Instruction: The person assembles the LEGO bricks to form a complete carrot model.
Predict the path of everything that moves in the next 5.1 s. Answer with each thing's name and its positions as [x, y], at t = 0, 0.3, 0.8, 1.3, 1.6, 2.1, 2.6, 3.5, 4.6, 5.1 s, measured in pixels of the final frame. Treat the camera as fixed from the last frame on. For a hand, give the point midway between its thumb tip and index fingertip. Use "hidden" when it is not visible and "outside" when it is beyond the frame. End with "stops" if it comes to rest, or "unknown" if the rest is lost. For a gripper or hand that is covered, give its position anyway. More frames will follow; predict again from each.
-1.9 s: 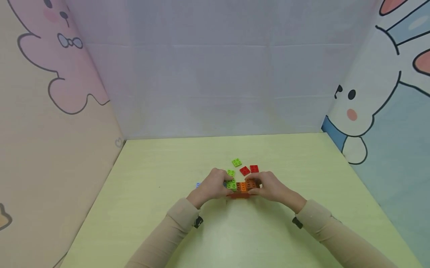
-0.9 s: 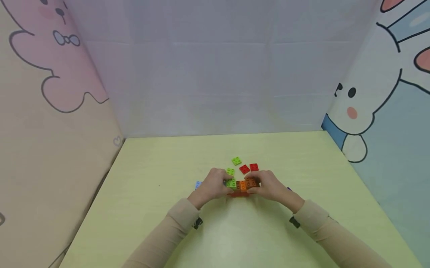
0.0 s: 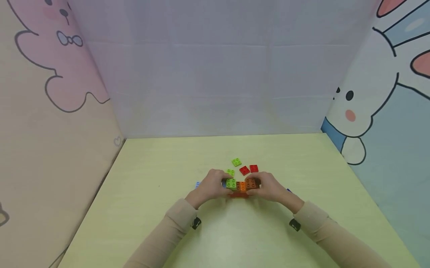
dark blue square brick: [289, 190] [289, 190] [289, 190] [289, 190] [289, 190] [289, 190] [288, 194] [263, 173] [242, 180] [242, 181]
right hand: [244, 188] [244, 188] [244, 187] [252, 185] [269, 185] [282, 192] [282, 195] [258, 175] [237, 181] [236, 184]

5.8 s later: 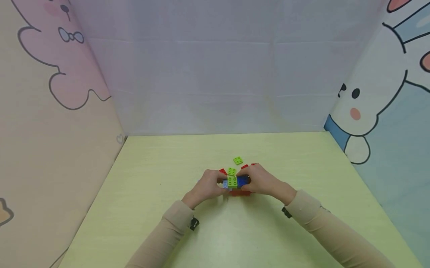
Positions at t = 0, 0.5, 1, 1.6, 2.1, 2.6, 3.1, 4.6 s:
right hand: [237, 184] [238, 184] [237, 184] [237, 184] [236, 183] [236, 183] [238, 183] [292, 199]

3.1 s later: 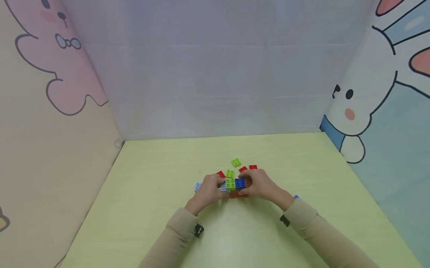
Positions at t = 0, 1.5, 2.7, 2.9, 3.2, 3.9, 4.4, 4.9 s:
medium blue square brick: [296, 197] [294, 200] [260, 177] [254, 177] [248, 178] [246, 179] stops
right hand: [237, 186] [290, 200] [256, 178] [249, 178] [244, 181] [241, 182] stops

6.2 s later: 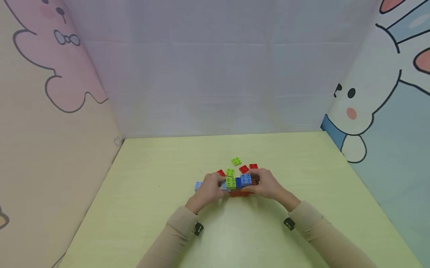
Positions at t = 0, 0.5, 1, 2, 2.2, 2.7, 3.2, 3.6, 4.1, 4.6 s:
pale blue square brick: [198, 185] [198, 185] [198, 185] [198, 185] [198, 185] [201, 185] [211, 179] [221, 176] [233, 179] [235, 180]
left hand: [228, 189] [228, 188] [226, 189] [205, 184] [200, 185] [201, 185] [213, 180] [223, 177] [234, 179] [236, 181]

